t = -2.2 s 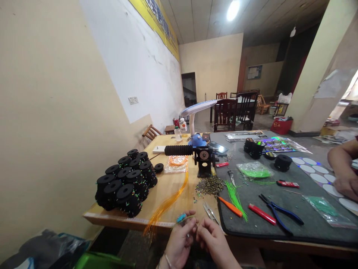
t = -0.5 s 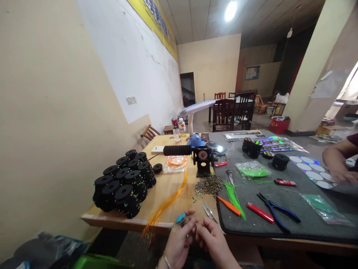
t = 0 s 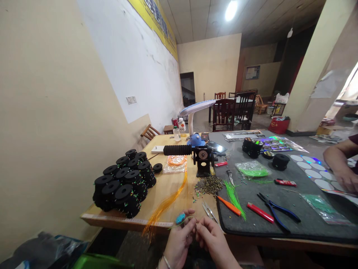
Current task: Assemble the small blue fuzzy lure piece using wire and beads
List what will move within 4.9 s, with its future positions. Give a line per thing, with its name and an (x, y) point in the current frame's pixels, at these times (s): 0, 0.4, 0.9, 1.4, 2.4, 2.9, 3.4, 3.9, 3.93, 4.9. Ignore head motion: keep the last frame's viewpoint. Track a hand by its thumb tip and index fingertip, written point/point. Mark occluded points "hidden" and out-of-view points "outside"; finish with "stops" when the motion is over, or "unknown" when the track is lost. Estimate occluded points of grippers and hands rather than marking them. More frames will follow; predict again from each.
thin fishing line with green beads: (196, 225) (196, 221) (195, 221) (194, 217) (188, 225) (197, 215) (190, 223) (189, 220) (189, 219) (189, 212)
left hand: (196, 218)/(193, 211) (195, 215)/(188, 210) (194, 212)/(187, 208) (194, 210)/(187, 206) (169, 199)/(164, 196) (198, 208)/(195, 210) (194, 202)/(191, 205) (191, 199)/(189, 203) (191, 198)/(189, 203) (189, 193)/(187, 198)
right hand: (195, 222)/(198, 232) (198, 216)/(196, 225) (192, 217)/(197, 224) (192, 212)/(197, 218) (201, 203)/(204, 210) (198, 210)/(199, 217) (198, 205)/(195, 211) (190, 208)/(193, 209) (190, 209)/(193, 209) (189, 203)/(193, 207)

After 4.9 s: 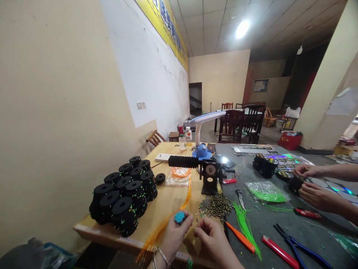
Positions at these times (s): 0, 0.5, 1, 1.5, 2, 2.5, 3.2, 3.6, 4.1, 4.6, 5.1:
red lighter: (280, 253) (280, 253) (280, 253) (280, 253) (280, 253) (280, 253) (280, 253) (280, 253) (280, 253) (280, 253) (268, 241)
thin fishing line with green beads: (192, 241) (192, 240) (192, 239) (193, 238) (192, 240) (193, 237) (201, 224) (205, 230) (209, 248) (210, 250) outside
left hand: (194, 215)/(191, 221) (196, 216)/(192, 219) (197, 216)/(193, 218) (198, 217)/(193, 220) (197, 216)/(192, 219) (198, 218)/(194, 221) (201, 244)/(200, 247) (207, 238)/(206, 233) (210, 249)/(209, 253) (210, 249)/(208, 254) (207, 244)/(206, 248)
right hand: (193, 228)/(197, 233) (194, 225)/(199, 231) (194, 224)/(197, 230) (196, 225)/(196, 228) (197, 227)/(196, 230) (197, 228)/(195, 229) (205, 209)/(206, 215) (208, 226)/(204, 228) (217, 251)/(211, 231) (216, 252)/(212, 232) (277, 247)/(269, 242)

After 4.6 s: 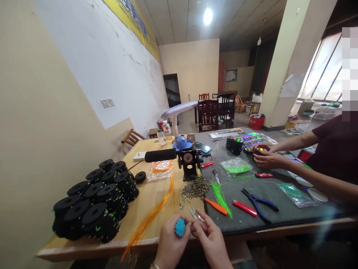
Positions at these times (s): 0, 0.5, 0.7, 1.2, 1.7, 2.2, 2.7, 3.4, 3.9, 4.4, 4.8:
red lighter: (244, 208) (237, 202) (234, 201) (205, 229) (204, 228) (205, 228) (209, 221) (215, 217) (229, 207) (240, 207) (240, 207)
thin fishing line with green beads: (191, 223) (181, 243) (187, 223) (191, 221) (191, 222) (192, 222) (194, 223) (191, 228) (187, 225) (190, 223) (187, 228)
right hand: (195, 223)/(192, 209) (243, 204)/(238, 203) (231, 203)/(228, 202) (203, 209)/(203, 235) (202, 209)/(202, 234) (202, 207)/(202, 233) (196, 218)/(198, 222) (205, 214)/(206, 209) (223, 206)/(222, 202) (192, 213)/(196, 220) (200, 220)/(197, 216)

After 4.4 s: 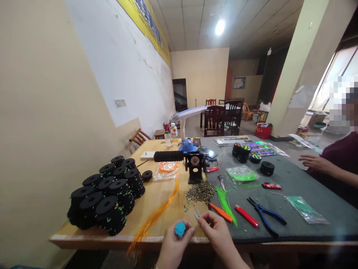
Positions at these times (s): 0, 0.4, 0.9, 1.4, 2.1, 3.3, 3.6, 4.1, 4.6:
metal thread snips: (197, 216) (199, 218) (202, 213) (205, 234) (202, 236) (193, 215) stops
thin fishing line with green beads: (195, 226) (192, 231) (183, 244) (190, 239) (193, 241) (180, 245) (183, 228) (179, 239) (179, 239)
left hand: (196, 227)/(191, 231) (192, 228)/(190, 233) (188, 228)/(185, 234) (191, 236)/(188, 242) (192, 239)/(191, 244) (184, 223)/(182, 228) (185, 220)/(183, 226) (178, 227)/(177, 228) (183, 227)/(180, 230)
right hand: (198, 216)/(201, 224) (204, 224)/(202, 220) (209, 220)/(205, 219) (206, 238)/(207, 253) (203, 239)/(201, 252) (194, 220)/(191, 218) (184, 221)/(184, 222) (182, 213)/(185, 220) (179, 217)/(183, 222)

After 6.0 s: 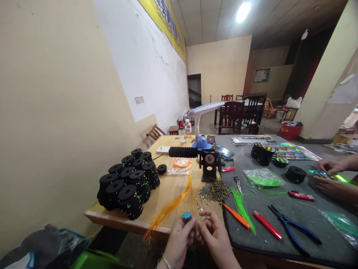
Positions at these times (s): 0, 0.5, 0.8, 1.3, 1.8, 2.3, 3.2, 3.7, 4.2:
thin fishing line with green beads: (194, 239) (195, 236) (196, 234) (197, 230) hidden hidden (191, 235) (191, 237) (191, 239)
left hand: (198, 216)/(194, 225) (196, 216)/(193, 224) (197, 217)/(194, 224) (199, 219)/(197, 223) (196, 215)/(192, 210) (192, 195)/(191, 201) (194, 202)/(189, 207) (188, 187)/(184, 191) (187, 182)/(183, 186)
right hand: (199, 222)/(199, 216) (198, 222)/(199, 216) (198, 221)/(199, 216) (201, 219)/(199, 216) (193, 227)/(193, 229) (192, 229)/(193, 229) (191, 208)/(191, 217) (191, 202)/(190, 210) (191, 202)/(189, 210)

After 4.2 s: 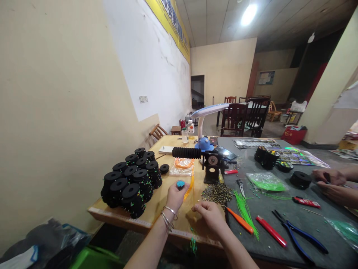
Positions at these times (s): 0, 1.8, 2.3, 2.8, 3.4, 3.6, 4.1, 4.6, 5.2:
thin fishing line with green beads: (194, 241) hidden hidden hidden (200, 218) (198, 217) (200, 216) (200, 218) (197, 232)
left hand: (190, 183)/(186, 187) (259, 200)/(261, 198) (257, 198)/(260, 200) (249, 193)/(240, 199) (196, 206)/(196, 213) (196, 208)/(195, 214) (199, 209)/(196, 216) (203, 211)/(199, 214) (202, 209)/(198, 212)

